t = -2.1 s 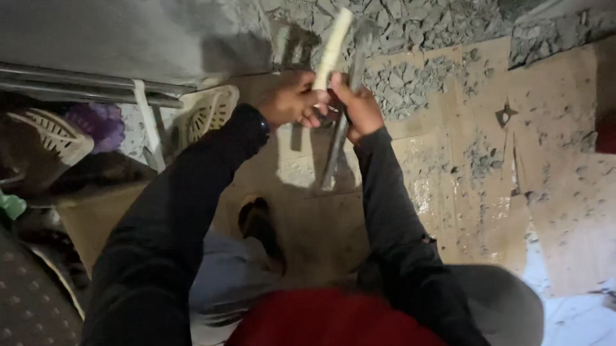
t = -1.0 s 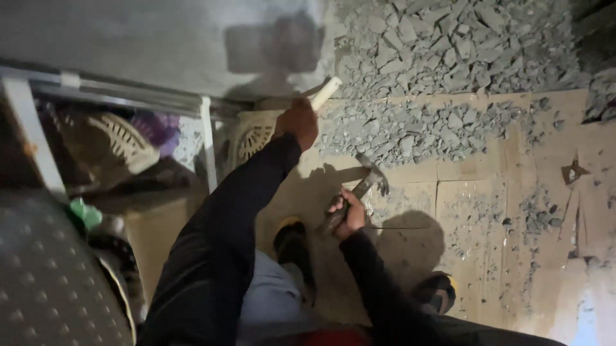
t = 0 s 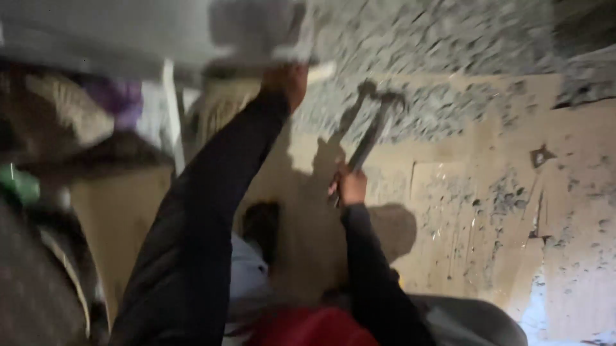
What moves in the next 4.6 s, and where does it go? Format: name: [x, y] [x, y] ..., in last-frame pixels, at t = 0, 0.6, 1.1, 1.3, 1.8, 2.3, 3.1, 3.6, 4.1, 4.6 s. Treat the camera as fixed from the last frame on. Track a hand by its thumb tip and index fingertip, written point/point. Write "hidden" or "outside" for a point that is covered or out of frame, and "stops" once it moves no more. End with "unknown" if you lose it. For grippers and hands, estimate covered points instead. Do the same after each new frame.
white-handled chisel: [312, 74] [311, 61] [306, 64] [305, 57] [303, 71] [303, 72] [314, 72] [309, 62] [307, 62] [305, 69]
claw hammer: [368, 141] [357, 130] [348, 106] [407, 118] [384, 127] [368, 121] [358, 141] [356, 117] [466, 143] [414, 117]
left hand: [301, 77]/[294, 84] [296, 73]/[293, 68] [289, 70]/[288, 68] [291, 67]/[289, 70] [289, 75]/[285, 63] [291, 74]/[287, 61] [306, 86]/[297, 73] [307, 74]/[292, 68] [304, 78]/[291, 70] [301, 76]/[289, 65]
right hand: [339, 168]/[337, 177] [328, 159]/[330, 176] [320, 141]/[316, 149] [343, 138]/[344, 145] [330, 142]/[332, 150] [327, 140]/[325, 156] [329, 166]/[326, 170] [319, 148]/[318, 159] [366, 132]/[369, 144] [352, 130]/[349, 154]

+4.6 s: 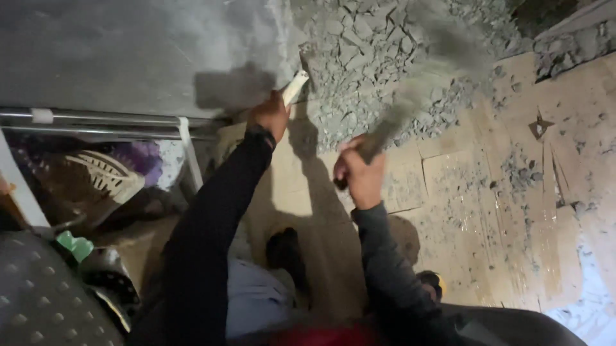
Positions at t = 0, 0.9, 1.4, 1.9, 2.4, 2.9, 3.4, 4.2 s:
white-handled chisel: [290, 93] [293, 87] [305, 99] [291, 84] [290, 85] [291, 72] [290, 106] [299, 107]
claw hammer: [398, 115] [330, 127] [354, 157] [356, 120] [395, 110] [351, 108] [316, 132] [344, 155]
left hand: [288, 101]/[275, 93] [291, 102]/[279, 97] [289, 107]/[286, 100] [292, 98]/[280, 93] [291, 100]/[278, 96] [289, 97]/[276, 89] [291, 107]/[281, 98] [294, 118]/[287, 102]
right hand: [344, 140]/[345, 162] [312, 171]/[317, 173] [335, 175]/[336, 183] [325, 154]/[327, 168] [346, 137]/[348, 152] [328, 152]/[325, 168] [307, 168]/[309, 178] [330, 180]/[331, 183]

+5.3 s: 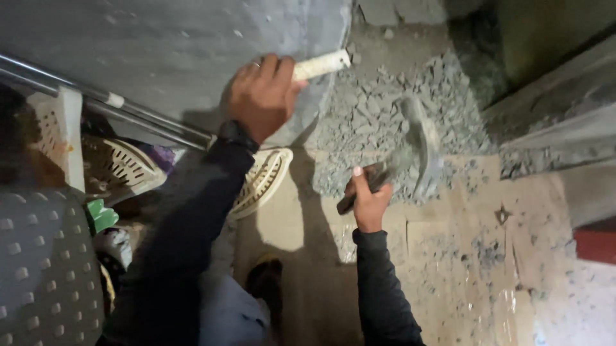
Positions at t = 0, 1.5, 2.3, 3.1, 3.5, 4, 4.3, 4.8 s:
white-handled chisel: [300, 71] [308, 73] [318, 110] [331, 182] [320, 149] [323, 139] [323, 136] [322, 133]
claw hammer: [387, 171] [350, 132] [359, 158] [364, 222] [363, 221] [366, 181] [364, 174] [411, 180]
left hand: [300, 76]/[288, 65] [306, 78]/[295, 68] [313, 116]/[301, 106] [322, 190]/[321, 180] [318, 161]/[310, 147] [320, 150]/[312, 141] stops
right hand: [357, 170]/[355, 177] [330, 146]/[330, 156] [339, 169]/[338, 184] [354, 217]/[350, 223] [351, 220]/[354, 229] [342, 203]/[344, 213] [340, 193]/[342, 204] [358, 182]/[356, 193]

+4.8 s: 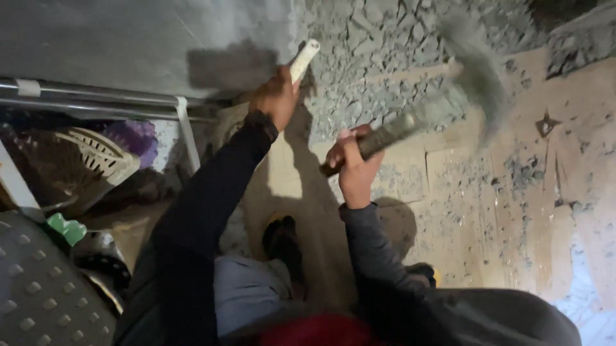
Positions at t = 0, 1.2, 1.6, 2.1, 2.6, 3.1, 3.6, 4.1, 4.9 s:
white-handled chisel: [297, 69] [289, 80] [304, 129] [295, 94] [292, 88] [296, 88] [295, 90] [297, 95] [298, 103]
claw hammer: [406, 123] [322, 115] [362, 120] [357, 159] [322, 121] [349, 127] [388, 145] [410, 144] [356, 163]
left hand: [295, 86]/[282, 82] [291, 92]/[275, 81] [300, 133]/[295, 119] [293, 107]/[281, 95] [294, 98]/[278, 90] [296, 100]/[281, 94] [296, 103]/[281, 94] [297, 104]/[282, 97] [281, 107]/[282, 99]
right hand: [339, 134]/[338, 150] [324, 142]/[319, 148] [335, 143]/[335, 157] [340, 170]/[339, 176] [309, 150]/[310, 159] [326, 142]/[328, 150] [335, 139]/[337, 145] [337, 134]/[341, 150] [338, 179]/[338, 182]

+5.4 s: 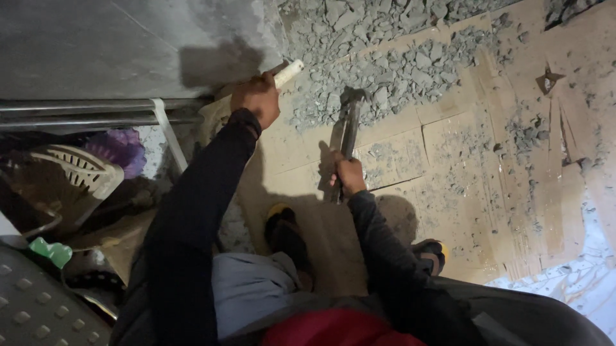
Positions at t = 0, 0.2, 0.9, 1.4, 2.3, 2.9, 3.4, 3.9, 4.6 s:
white-handled chisel: [279, 79] [279, 80] [283, 84] [282, 87] [285, 83] [283, 82] [281, 83] [285, 75] [293, 81]
claw hammer: [347, 140] [345, 138] [307, 133] [320, 159] [301, 131] [322, 154] [306, 131] [339, 138] [342, 145]
left hand: [274, 95]/[266, 87] [275, 94]/[265, 87] [267, 86]/[266, 90] [266, 85]/[266, 90] [264, 83]/[266, 86] [269, 79]/[266, 85] [268, 78]/[268, 86] [266, 80]/[268, 77] [296, 96]/[283, 87]
right hand: [335, 155]/[335, 164] [330, 149]/[331, 163] [284, 140]/[286, 152] [285, 152]/[279, 168] [275, 146]/[276, 155] [286, 148]/[286, 163] [286, 145]/[286, 154] [306, 136]/[306, 149] [327, 156]/[328, 164]

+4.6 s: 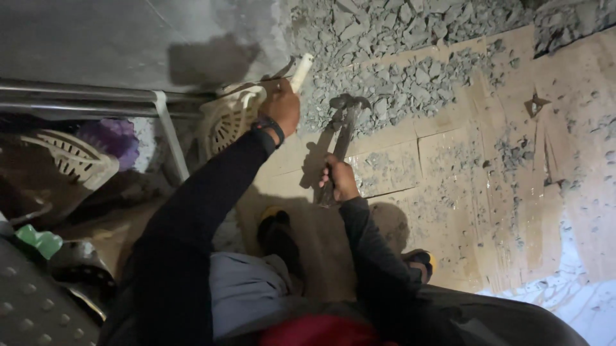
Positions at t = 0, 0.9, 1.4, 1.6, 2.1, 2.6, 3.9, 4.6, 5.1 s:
white-handled chisel: [296, 82] [292, 75] [292, 65] [292, 67] [287, 65] [300, 121] [280, 136] [272, 157] [294, 88]
claw hammer: [341, 147] [346, 118] [342, 93] [326, 93] [325, 98] [344, 142] [337, 138] [319, 110] [343, 99]
left hand: [298, 97]/[286, 87] [296, 88]/[278, 78] [296, 77]/[286, 77] [295, 79]/[283, 78] [288, 81]/[281, 81] [293, 125]/[288, 115] [276, 147]/[268, 140] [264, 169]/[259, 164] [282, 100]/[283, 85]
right hand: [326, 157]/[327, 164] [337, 126]/[331, 150] [319, 121]/[322, 134] [311, 122]/[312, 131] [324, 132]/[320, 127] [331, 158]/[330, 163] [326, 155]/[326, 155] [318, 124]/[320, 131] [335, 110]/[333, 119]

